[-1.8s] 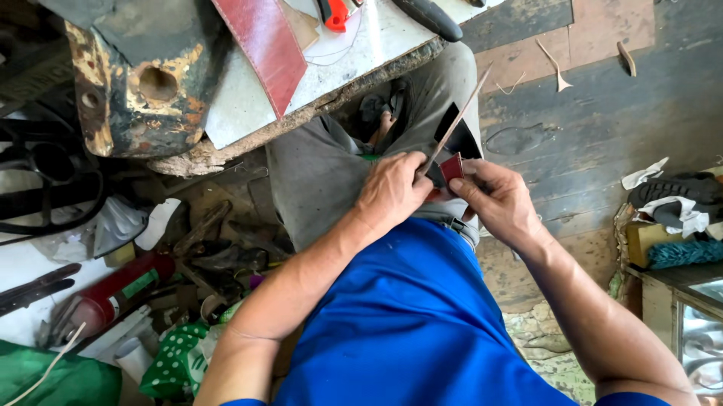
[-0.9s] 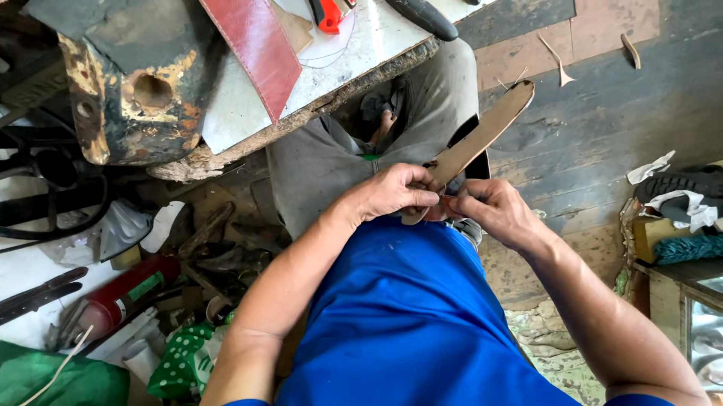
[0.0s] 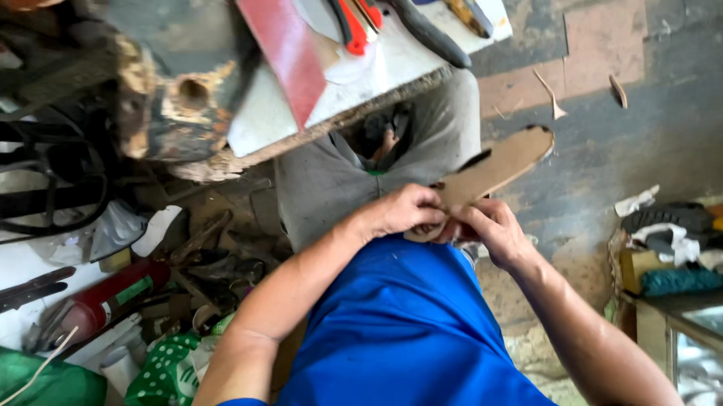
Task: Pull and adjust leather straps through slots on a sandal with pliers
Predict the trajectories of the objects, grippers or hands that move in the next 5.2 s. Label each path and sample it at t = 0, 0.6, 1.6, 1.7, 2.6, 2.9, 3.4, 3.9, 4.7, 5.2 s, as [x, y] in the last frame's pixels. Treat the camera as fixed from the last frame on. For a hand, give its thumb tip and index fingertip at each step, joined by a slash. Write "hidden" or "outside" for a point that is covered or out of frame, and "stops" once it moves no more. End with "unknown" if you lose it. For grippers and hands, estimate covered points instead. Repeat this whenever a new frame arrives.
tan sandal sole with dark red leather straps: [479, 180] [496, 161] [432, 179] [431, 179] [425, 170] [431, 171] [436, 174] [427, 178] [436, 189] [433, 185]
pliers with black and yellow handles: [443, 20] [443, 20] outside [427, 18] [465, 197] [468, 200] [454, 217] [469, 211] [488, 191] [495, 198]
left hand: [442, 211]/[443, 209] [452, 199]/[448, 161] [403, 186]/[406, 172] [402, 187]/[404, 171] [414, 194]/[409, 179] [410, 178]/[414, 173] [415, 180]/[411, 182] [416, 189]/[409, 186] [426, 188]/[413, 195] [427, 191]/[415, 195]
right hand: [442, 207]/[446, 229] [474, 170]/[469, 189] outside unknown

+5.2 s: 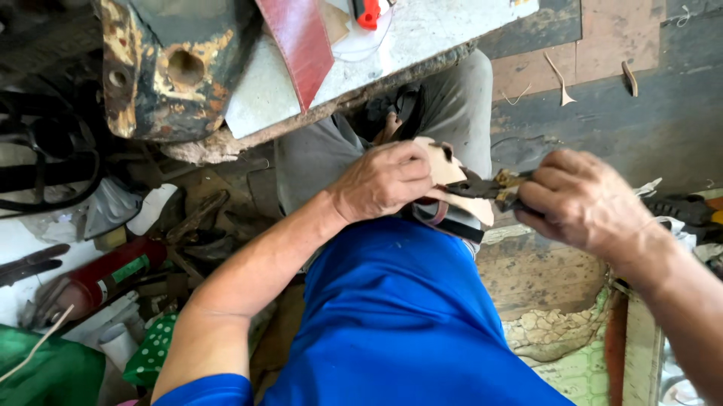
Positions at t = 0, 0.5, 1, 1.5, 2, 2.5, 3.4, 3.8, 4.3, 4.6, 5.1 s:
tan sandal sole with dark red leather straps: [443, 175] [444, 176] [442, 173] [432, 171] [439, 165] [442, 183] [434, 168] [431, 168] [440, 162] [437, 158] [434, 156]
pliers with black and yellow handles: [504, 189] [498, 168] [499, 169] [486, 180] [477, 190] [480, 164] [478, 166] [479, 177] [484, 161] [474, 160] [474, 160]
left hand: [436, 181]/[423, 185] [417, 181]/[433, 168] [426, 177]/[430, 159] [425, 171]/[434, 160] [423, 178]/[432, 179] [410, 175]/[422, 177] [414, 169]/[433, 145] [423, 164]/[433, 142] [421, 156]/[437, 136] [415, 160]/[429, 139] [417, 153]/[431, 143]
right hand: [513, 209]/[533, 205] [503, 186]/[527, 179] [498, 193]/[518, 185] [482, 205]/[506, 204] [486, 193]/[495, 204] [480, 176]/[496, 167] [479, 186]/[499, 184] [477, 196]/[495, 194] [462, 190]/[499, 187] [464, 176]/[488, 181] [467, 178]/[489, 183]

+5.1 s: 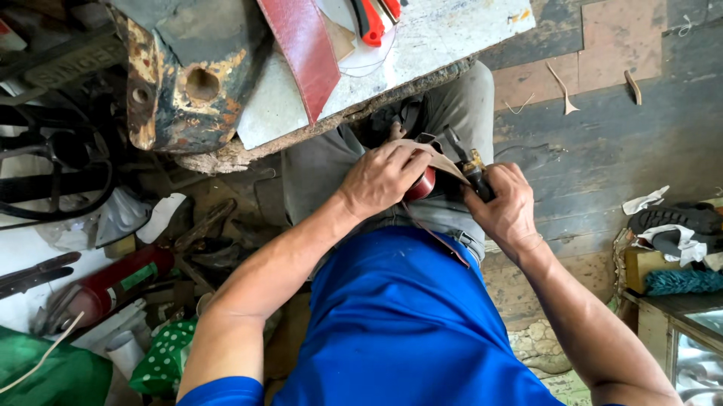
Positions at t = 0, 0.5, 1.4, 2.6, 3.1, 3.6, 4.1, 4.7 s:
tan sandal sole with dark red leather straps: [434, 165] [435, 164] [429, 165] [440, 173] [442, 177] [439, 175] [438, 174] [437, 169]
pliers with black and yellow handles: [473, 168] [473, 170] [457, 186] [470, 194] [487, 211] [471, 205] [469, 209] [456, 221]
left hand: [417, 163]/[430, 152] [421, 172]/[424, 163] [426, 165]/[421, 175] [437, 166]/[431, 167] [433, 179]/[432, 170] [430, 184]/[429, 177] stops
right hand: [467, 186]/[488, 191] [467, 189]/[489, 196] [446, 199]/[467, 207] [472, 215]/[487, 224] [486, 202]/[486, 221] [469, 232]/[490, 234] [469, 231]/[484, 232] [462, 226]/[471, 243]

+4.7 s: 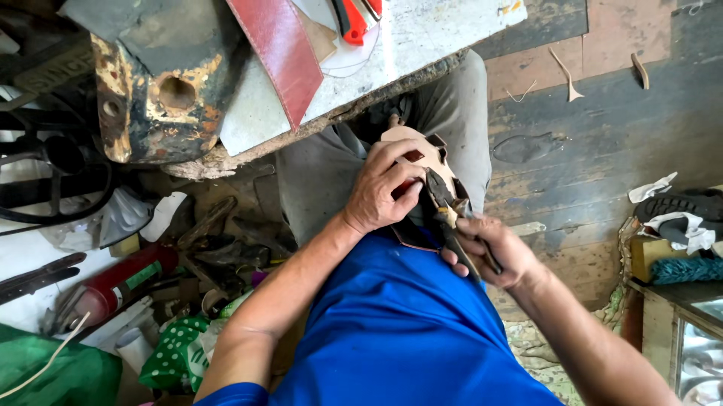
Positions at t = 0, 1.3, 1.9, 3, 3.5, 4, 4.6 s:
tan sandal sole with dark red leather straps: [433, 167] [439, 177] [432, 192] [478, 129] [440, 160] [424, 162] [414, 160]
pliers with black and yellow handles: [454, 219] [477, 214] [494, 201] [505, 185] [502, 175] [487, 163] [453, 173]
left hand: [425, 181]/[426, 172] [421, 189]/[418, 189] [425, 199]/[423, 192] [484, 168]/[451, 155] [440, 156]/[407, 176] [451, 87]/[432, 90] [440, 71]/[439, 99]
right hand: [460, 224]/[470, 241] [485, 244]/[503, 249] [505, 232]/[518, 226] [487, 211]/[494, 223] [513, 192]/[533, 203] [497, 181]/[508, 195] [453, 201]/[466, 205]

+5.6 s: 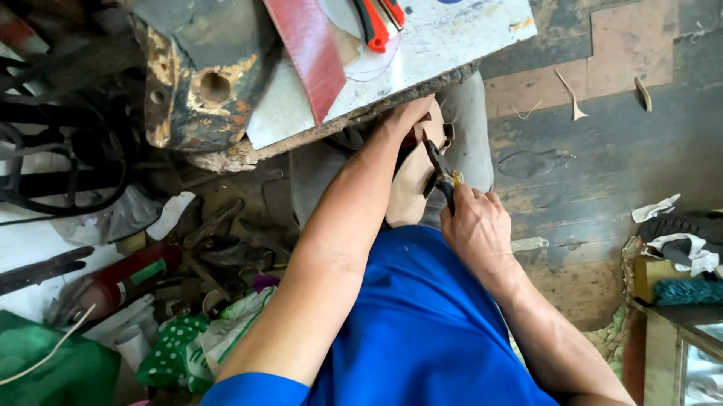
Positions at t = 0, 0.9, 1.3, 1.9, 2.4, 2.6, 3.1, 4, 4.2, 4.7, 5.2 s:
tan sandal sole with dark red leather straps: [415, 167] [423, 162] [420, 165] [418, 153] [424, 152] [425, 147] [439, 159] [438, 155] [450, 157] [457, 153] [437, 170]
pliers with black and yellow handles: [446, 180] [475, 158] [462, 172] [492, 152] outside [452, 3] stops
left hand: [455, 97]/[439, 111] [466, 89]/[452, 92] [465, 74]/[453, 72] [427, 109]/[422, 93] [428, 115]/[436, 94] [416, 113]/[431, 101] [458, 127]/[464, 115] [423, 104]/[416, 120] [454, 129]/[447, 117] [448, 124]/[448, 122] [453, 129]/[459, 124]
right hand: [450, 208]/[460, 208] [488, 187]/[508, 188] [466, 198]/[476, 195] [485, 184]/[509, 189] outside [520, 30]/[536, 1] [464, 140]/[496, 122] [467, 129]/[489, 123] [471, 126]/[492, 122] [470, 125]/[488, 119] [463, 139]/[476, 134]

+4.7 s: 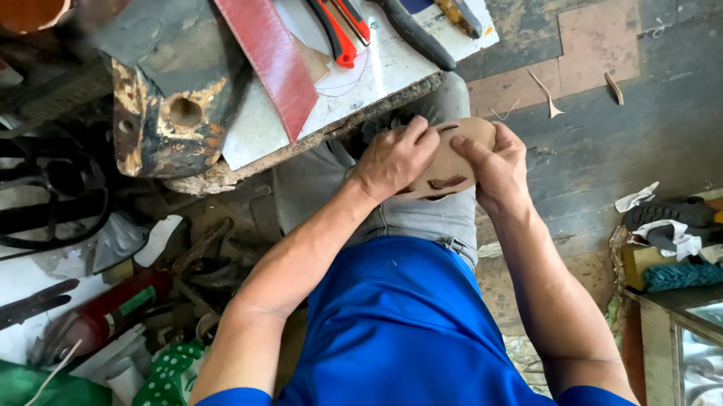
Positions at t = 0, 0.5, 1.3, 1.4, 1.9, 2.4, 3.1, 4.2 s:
tan sandal sole with dark red leather straps: [443, 166] [425, 183] [412, 183] [411, 183] [426, 192] [420, 186] [418, 188] [438, 183]
left hand: [432, 138]/[432, 137] [437, 143]/[443, 138] [419, 158]/[423, 142] [419, 158]/[423, 141] [429, 178]/[434, 152] [415, 164]/[417, 152] [411, 171]/[413, 168] [432, 238]/[440, 161]
right hand: [453, 138]/[470, 131] [448, 151]/[460, 146] [442, 145]/[454, 144] [443, 146]/[456, 145] [448, 160]/[460, 148] [455, 153]/[458, 141] [432, 157]/[435, 156] [478, 145]/[480, 133]

